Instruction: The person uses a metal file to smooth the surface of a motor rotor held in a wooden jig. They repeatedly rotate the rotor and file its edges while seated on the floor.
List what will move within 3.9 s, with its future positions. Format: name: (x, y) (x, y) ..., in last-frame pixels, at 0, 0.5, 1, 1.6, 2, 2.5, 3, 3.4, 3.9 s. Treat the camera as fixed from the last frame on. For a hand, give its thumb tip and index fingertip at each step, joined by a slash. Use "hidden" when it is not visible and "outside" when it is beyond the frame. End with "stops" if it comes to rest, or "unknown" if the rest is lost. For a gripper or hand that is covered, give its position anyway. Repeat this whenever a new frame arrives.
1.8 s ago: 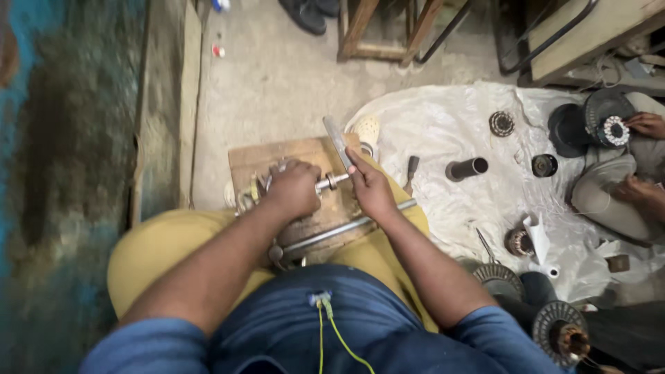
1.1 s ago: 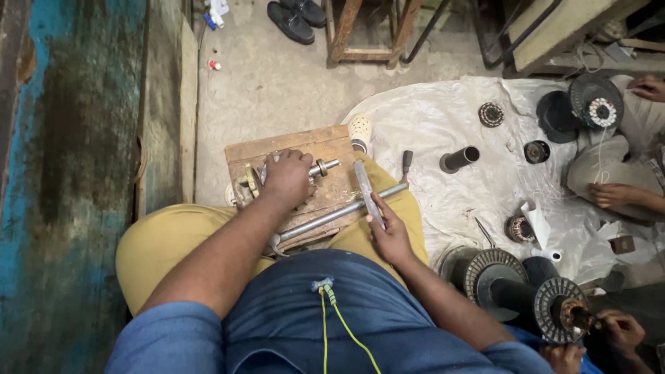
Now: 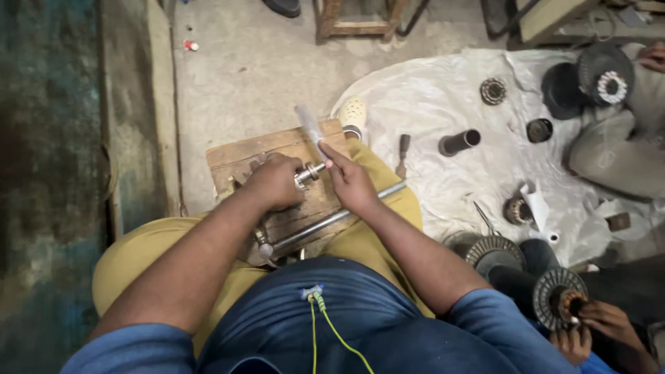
flat metal file: (316, 137) (319, 140) (318, 142) (339, 177) (324, 139) (360, 188) (352, 190) stops
left hand: (299, 195)/(300, 177) (299, 195)/(302, 174) (299, 194)/(306, 172) (299, 194)/(306, 174) (300, 190)/(304, 168) (303, 189)/(305, 164) (299, 189)/(288, 149) (302, 190)/(298, 161) (310, 183)/(299, 153)
right hand: (330, 166)/(325, 148) (334, 169)/(328, 151) (334, 168)/(328, 148) (347, 201)/(342, 179) (326, 154)/(323, 134) (364, 210)/(363, 188) (359, 212)/(356, 190) stops

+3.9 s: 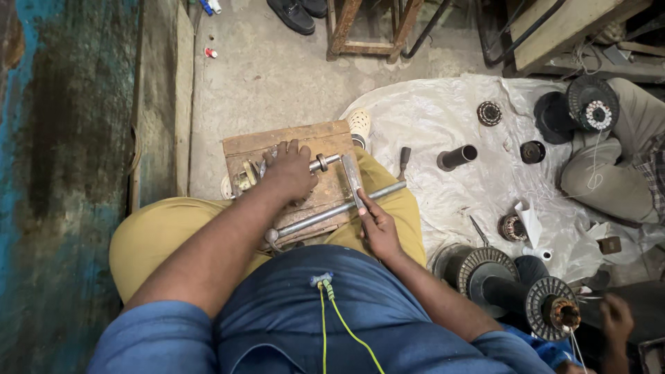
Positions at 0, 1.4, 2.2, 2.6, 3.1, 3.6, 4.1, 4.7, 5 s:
flat metal file: (354, 187) (331, 144) (342, 180) (361, 195) (354, 183) (334, 148) (330, 135) (336, 147) (343, 160)
left hand: (315, 179)/(306, 152) (309, 186)/(300, 157) (310, 191)/(307, 165) (311, 186)/(308, 165) (310, 180)/(312, 164) (313, 185)/(318, 164) (313, 183)/(316, 168) (316, 181)/(318, 161) (317, 182)/(317, 157)
right hand: (358, 210)/(357, 190) (341, 171)/(338, 153) (351, 198)/(347, 184) (365, 218)/(369, 196) (363, 209)/(364, 186) (345, 175)/(345, 154) (340, 161)/(341, 141) (344, 169)/(344, 147) (352, 184)/(351, 162)

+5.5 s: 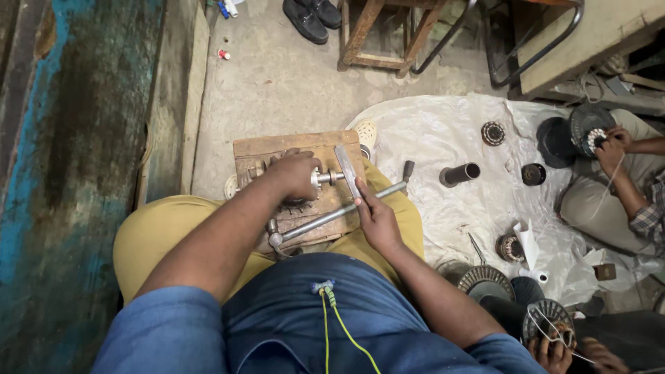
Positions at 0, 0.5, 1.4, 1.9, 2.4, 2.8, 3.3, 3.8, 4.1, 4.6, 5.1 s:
flat metal file: (349, 177) (349, 179) (345, 159) (347, 165) (348, 168) (362, 147) (374, 202) (371, 203) stops
left hand: (313, 198)/(322, 167) (308, 189)/(315, 169) (314, 197)/(316, 172) (312, 202)/(322, 174) (312, 196)/(315, 173) (312, 191)/(314, 171) (312, 190)/(312, 164) (309, 192)/(314, 165) (313, 193)/(319, 149) (313, 188)/(311, 162) (313, 184)/(309, 161)
right hand: (357, 200)/(358, 179) (355, 195)/(357, 173) (353, 184)/(353, 162) (355, 190)/(357, 169) (355, 192)/(358, 172) (365, 163)/(367, 145) (378, 227)/(381, 206) (373, 227)/(376, 205) stops

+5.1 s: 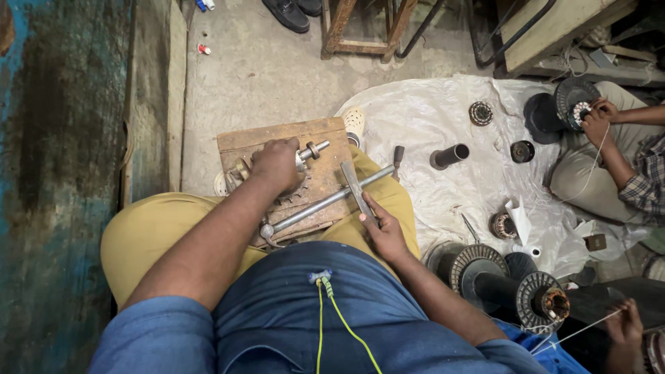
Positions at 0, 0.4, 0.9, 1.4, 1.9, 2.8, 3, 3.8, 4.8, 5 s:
flat metal file: (356, 192) (355, 193) (356, 194) (353, 193) (353, 193) (352, 188) (353, 191) (352, 195) (310, 142) (317, 143)
motor rotor with steel shaft: (290, 161) (291, 163) (293, 168) (293, 168) (293, 166) (285, 163) (282, 163) (253, 161) (252, 168) (252, 167)
left hand: (300, 175)/(294, 152) (301, 180)/(297, 154) (300, 184)/(301, 159) (302, 184)/(301, 157) (299, 180)/(300, 156) (296, 180)/(291, 147) (296, 180)/(288, 150) (268, 174)/(250, 149) (260, 186)/(254, 157) (260, 187)/(254, 155)
right hand: (361, 218)/(362, 195) (361, 219)/(362, 197) (363, 220)/(364, 197) (362, 218)/(364, 196) (361, 217)/(363, 195) (354, 207)/(355, 183) (354, 207)/(354, 183) (357, 215)/(360, 192) (299, 197)/(308, 147) (282, 199)/(288, 137)

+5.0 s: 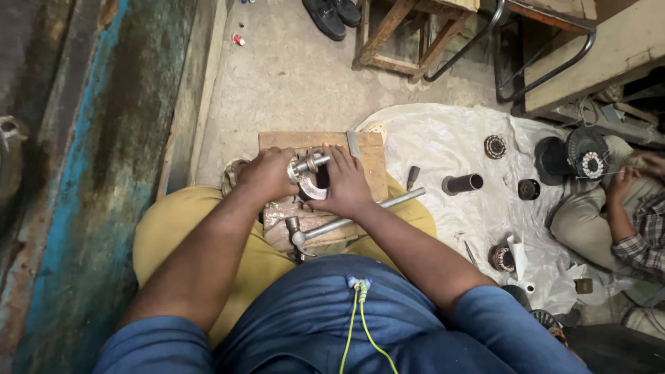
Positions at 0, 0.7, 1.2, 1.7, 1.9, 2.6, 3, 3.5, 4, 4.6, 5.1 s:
motor rotor with steel shaft: (287, 170) (288, 176) (290, 182) (291, 181) (292, 181) (282, 183) (280, 179) stops
hammer with metal handle: (354, 216) (354, 216) (354, 216) (354, 216) (354, 216) (354, 216) (354, 216) (354, 217) (351, 230) (375, 209) (370, 207)
toothed metal sprocket with hub: (320, 180) (331, 170) (336, 169) stops
left hand: (292, 191)/(290, 159) (294, 196)/(294, 165) (292, 199)/(291, 174) (295, 201)/(291, 173) (298, 202)/(292, 174) (280, 204)/(280, 177) (277, 202)/(272, 182) (279, 205)/(271, 189) (280, 204)/(269, 187) stops
right hand: (310, 206)/(328, 146) (326, 193)/(341, 140) (332, 184)/(331, 164) (306, 196)/(299, 158) (301, 196)/(299, 162) (297, 195)/(296, 168) (292, 194)/(291, 164) (340, 235)/(335, 214) (334, 236)/(335, 224) (372, 212)/(370, 188) (369, 207)/(364, 183)

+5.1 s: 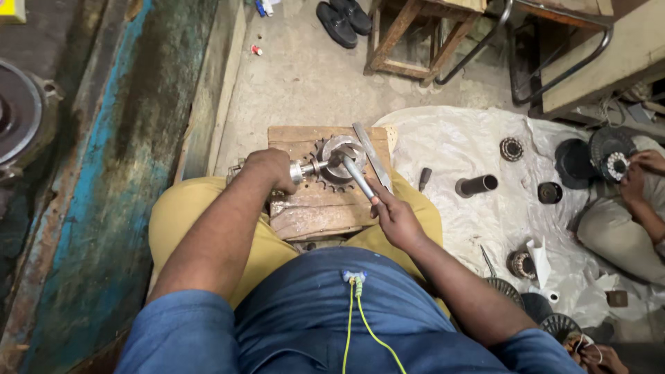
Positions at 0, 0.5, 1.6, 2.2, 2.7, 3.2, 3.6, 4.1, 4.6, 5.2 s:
hammer with metal handle: (374, 197) (384, 199) (392, 197) (383, 200) (387, 204) (398, 208) (390, 205) (393, 199) (398, 207) (370, 221)
right hand: (374, 199)/(369, 176) (381, 199)/(379, 176) (389, 197)/(387, 176) (376, 194)/(373, 173) (384, 194)/(380, 176) (397, 208)/(392, 187) (390, 205)/(385, 183) (391, 198)/(385, 177) (397, 206)/(392, 186) (356, 228)/(351, 215)

